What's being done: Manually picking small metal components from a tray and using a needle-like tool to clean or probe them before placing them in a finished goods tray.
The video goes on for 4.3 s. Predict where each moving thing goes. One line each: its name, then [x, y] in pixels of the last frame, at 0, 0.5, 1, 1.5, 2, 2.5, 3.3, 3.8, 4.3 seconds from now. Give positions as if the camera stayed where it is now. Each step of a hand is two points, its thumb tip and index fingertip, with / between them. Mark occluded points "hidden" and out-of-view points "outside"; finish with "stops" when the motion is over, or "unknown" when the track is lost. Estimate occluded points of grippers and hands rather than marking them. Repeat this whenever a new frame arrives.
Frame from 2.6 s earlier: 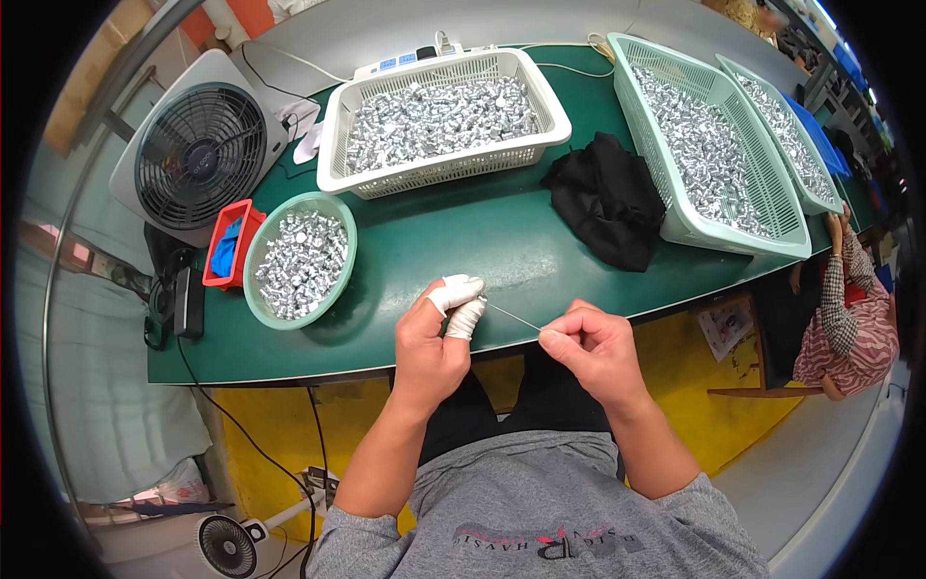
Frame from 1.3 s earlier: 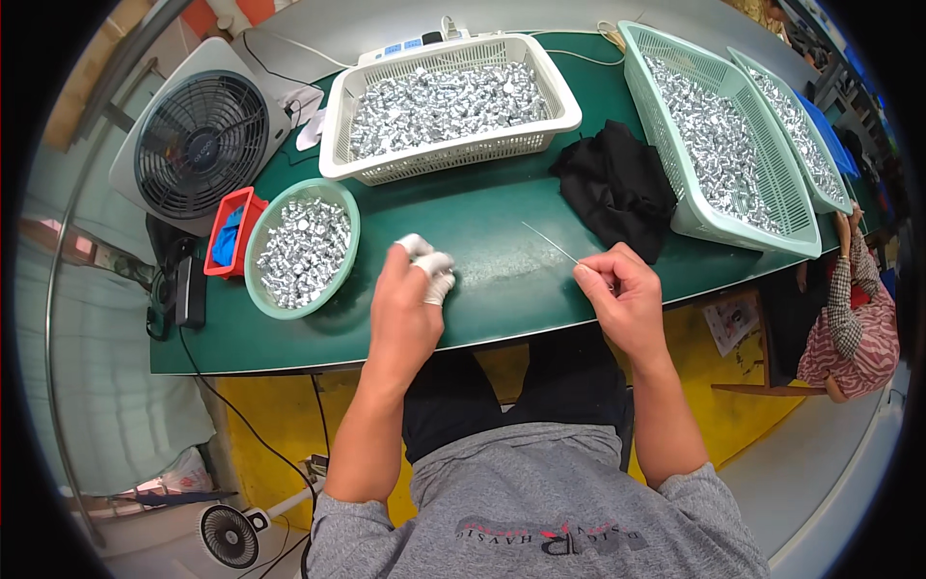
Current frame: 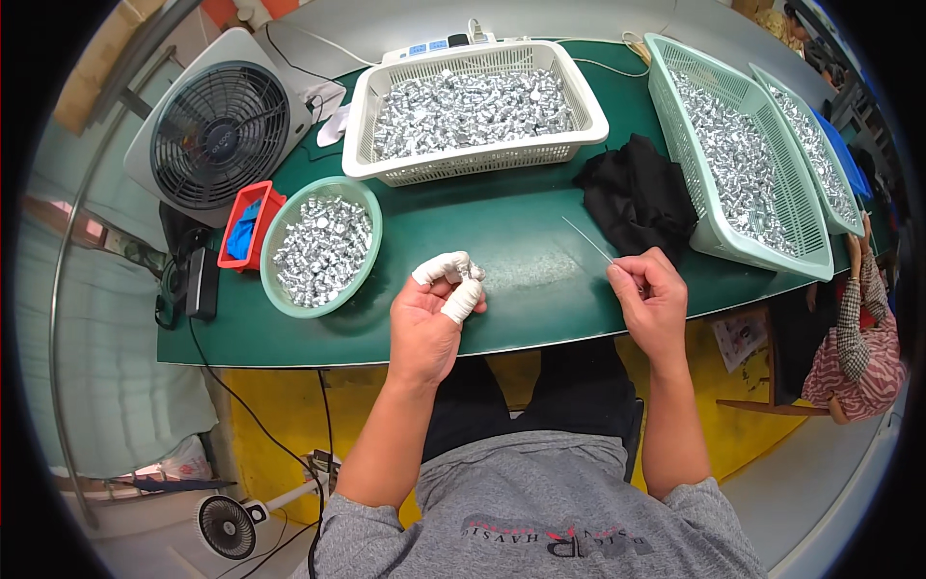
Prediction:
thin metal needle tool: [592, 243] [590, 244] [589, 245] [587, 245] [593, 236] [589, 239] [566, 270] [526, 306] [533, 309]
small silver metal component: [475, 271] [467, 269] [475, 268] [479, 194] hidden hidden hidden hidden hidden
left hand: [468, 288]/[463, 260] [467, 288]/[462, 258] [463, 283]/[466, 255] [467, 210]/[465, 182] [283, 252]/[268, 226] [317, 267]/[312, 263] [463, 268]/[482, 252] [454, 268]/[485, 257] [460, 277]/[493, 267]

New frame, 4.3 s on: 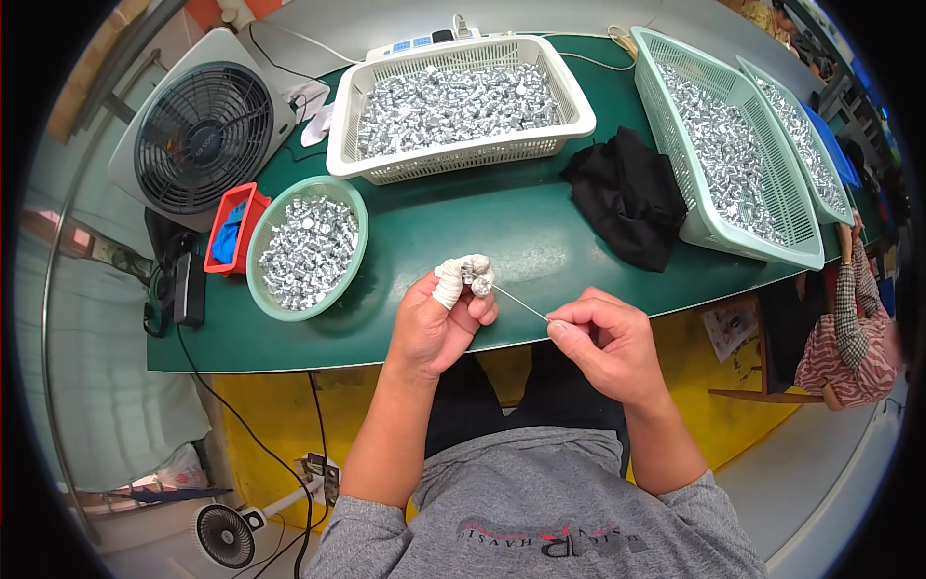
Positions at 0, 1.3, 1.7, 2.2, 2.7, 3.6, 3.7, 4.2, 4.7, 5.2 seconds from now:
thin metal needle tool: [524, 305] [537, 308] [543, 299] [528, 302] [524, 305] [530, 306] [534, 304] [529, 309] [546, 306] [513, 304]
small silver metal component: [472, 275] [515, 295] [478, 268] [476, 268] [475, 276] [504, 291] [509, 292] [485, 286] [459, 280] [463, 269]
left hand: [449, 275]/[482, 263] [501, 288]/[512, 289] [461, 262]/[477, 257] [455, 266]/[471, 253] [452, 267]/[478, 263] [487, 287]/[503, 290] [494, 285]/[507, 291] [497, 298]/[504, 296] [448, 287]/[459, 268] [443, 273]/[461, 250]
right hand: [556, 330]/[551, 325] [564, 327]/[564, 324] [569, 327]/[571, 325] [555, 332]/[555, 329] [553, 332]/[553, 332] [556, 328]/[557, 326] [561, 322]/[562, 320] [555, 328]/[556, 326] [574, 336]/[574, 336] [547, 334]/[549, 335]

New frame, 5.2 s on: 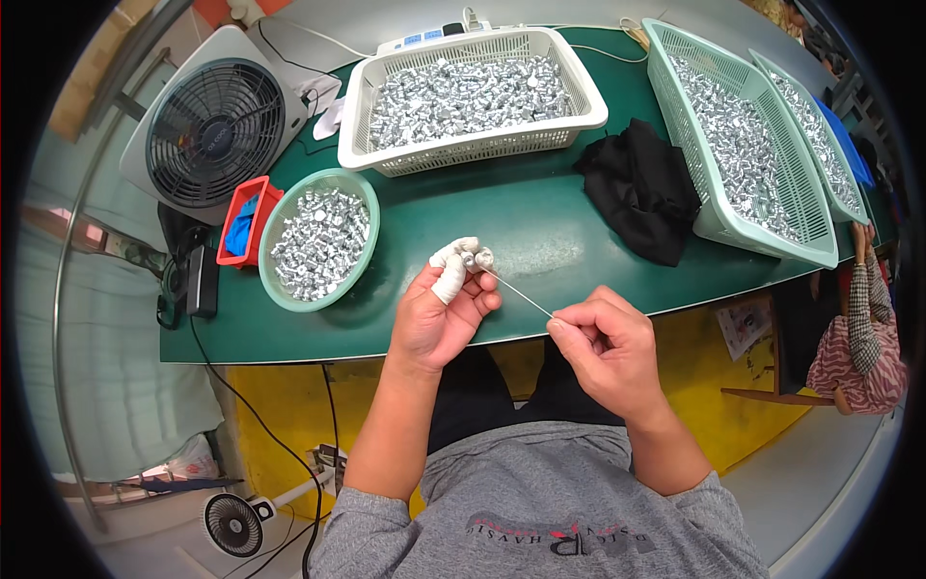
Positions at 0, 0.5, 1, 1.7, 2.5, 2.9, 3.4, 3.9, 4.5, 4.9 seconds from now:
thin metal needle tool: [524, 297] [526, 303] [536, 310] [535, 293] [590, 218] [584, 230] [585, 230] [585, 230] [594, 212] [590, 214]
small silver metal component: [475, 261] [486, 272] [498, 288] [480, 270] [427, 252] [463, 260] [473, 268] [472, 261] hidden hidden
left hand: [454, 265]/[472, 242] [471, 277]/[485, 256] [486, 290]/[495, 272] [476, 275]/[473, 256] [420, 259]/[431, 241] [455, 275]/[457, 249] [477, 288]/[468, 255] [458, 273]/[460, 247] [462, 138]/[412, 104] [286, 239]/[285, 211]
right hand: [557, 328]/[560, 329] [558, 329]/[562, 328] [566, 333]/[566, 333] [569, 322]/[570, 320] [615, 257]/[615, 257] [609, 262]/[612, 262] [611, 262]/[613, 262] [611, 262]/[613, 261] [623, 256]/[618, 245] [623, 257]/[616, 244]

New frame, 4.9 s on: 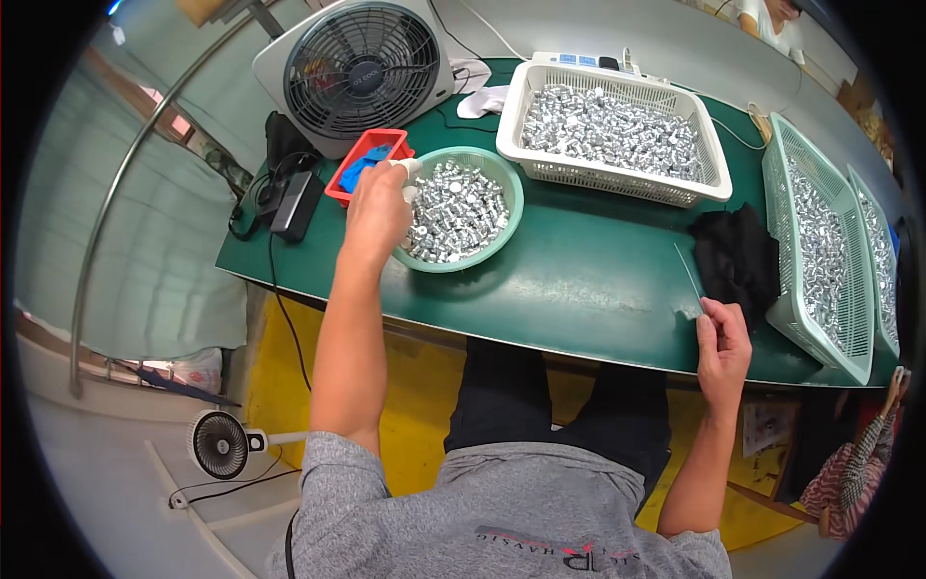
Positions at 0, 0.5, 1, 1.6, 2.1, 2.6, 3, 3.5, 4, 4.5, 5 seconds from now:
thin metal needle tool: [689, 274] [681, 276] [682, 281] [636, 321] [625, 323] [626, 324] [634, 338] [627, 345] [635, 339] [640, 332] [643, 340]
small silver metal component: hidden hidden hidden [596, 277] [595, 282] [597, 287] [604, 301] [607, 313] [618, 312] [627, 311] [608, 294]
left hand: [407, 195]/[415, 169] [401, 188]/[410, 174] [412, 175]/[418, 159] [579, 278]/[592, 265] [578, 288]/[591, 272] [582, 290]/[594, 276] [588, 310]/[599, 290] [600, 306]/[598, 304] [621, 308]/[610, 316] [620, 306]/[618, 308] [605, 290]/[599, 273]
right hand: [704, 321]/[702, 307] [699, 322]/[698, 308] [697, 325]/[698, 311] [653, 354]/[653, 347] [647, 358]/[647, 349] [651, 358]/[649, 351] [659, 370]/[658, 366] [646, 373]/[644, 370] [649, 364]/[652, 360] [653, 359]/[652, 359] [654, 380]/[654, 379]

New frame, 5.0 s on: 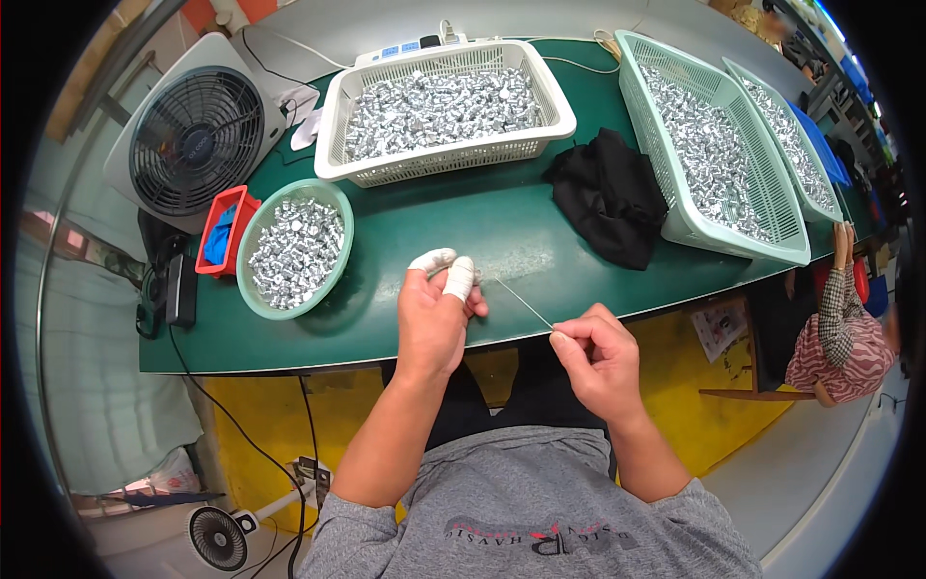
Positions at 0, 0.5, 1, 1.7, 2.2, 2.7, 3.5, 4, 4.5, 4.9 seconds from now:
left hand: [470, 271]/[461, 256] [457, 269]/[467, 253] [446, 275]/[472, 263] [457, 281]/[484, 274] [459, 282]/[485, 276] [501, 289]/[501, 299] [471, 289]/[480, 279] [438, 279]/[460, 258] [451, 283]/[467, 266] [472, 303]/[475, 281]

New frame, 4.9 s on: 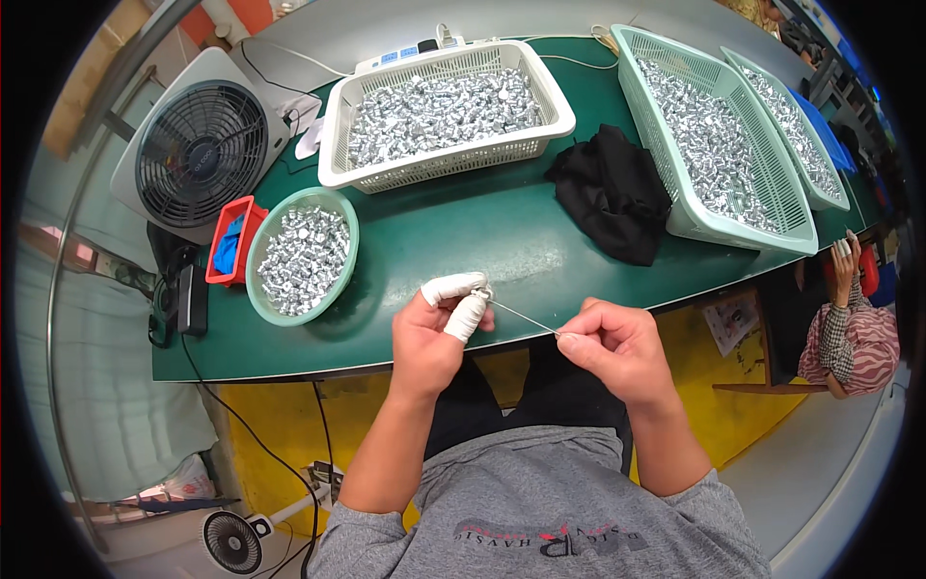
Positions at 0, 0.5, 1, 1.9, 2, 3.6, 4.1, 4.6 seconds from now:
thin metal needle tool: [527, 318] [526, 313] [567, 253] hidden hidden [551, 251] stops
small silver metal component: [483, 294] [486, 293] [442, 252] hidden hidden [462, 274] stops
left hand: [478, 305]/[480, 283] [483, 303]/[484, 285] [443, 265]/[437, 246] [446, 283]/[450, 265] [447, 286]/[453, 268] [460, 291]/[460, 262] stops
right hand: [563, 344]/[566, 346] [558, 334]/[559, 336] [598, 285]/[599, 286] unknown

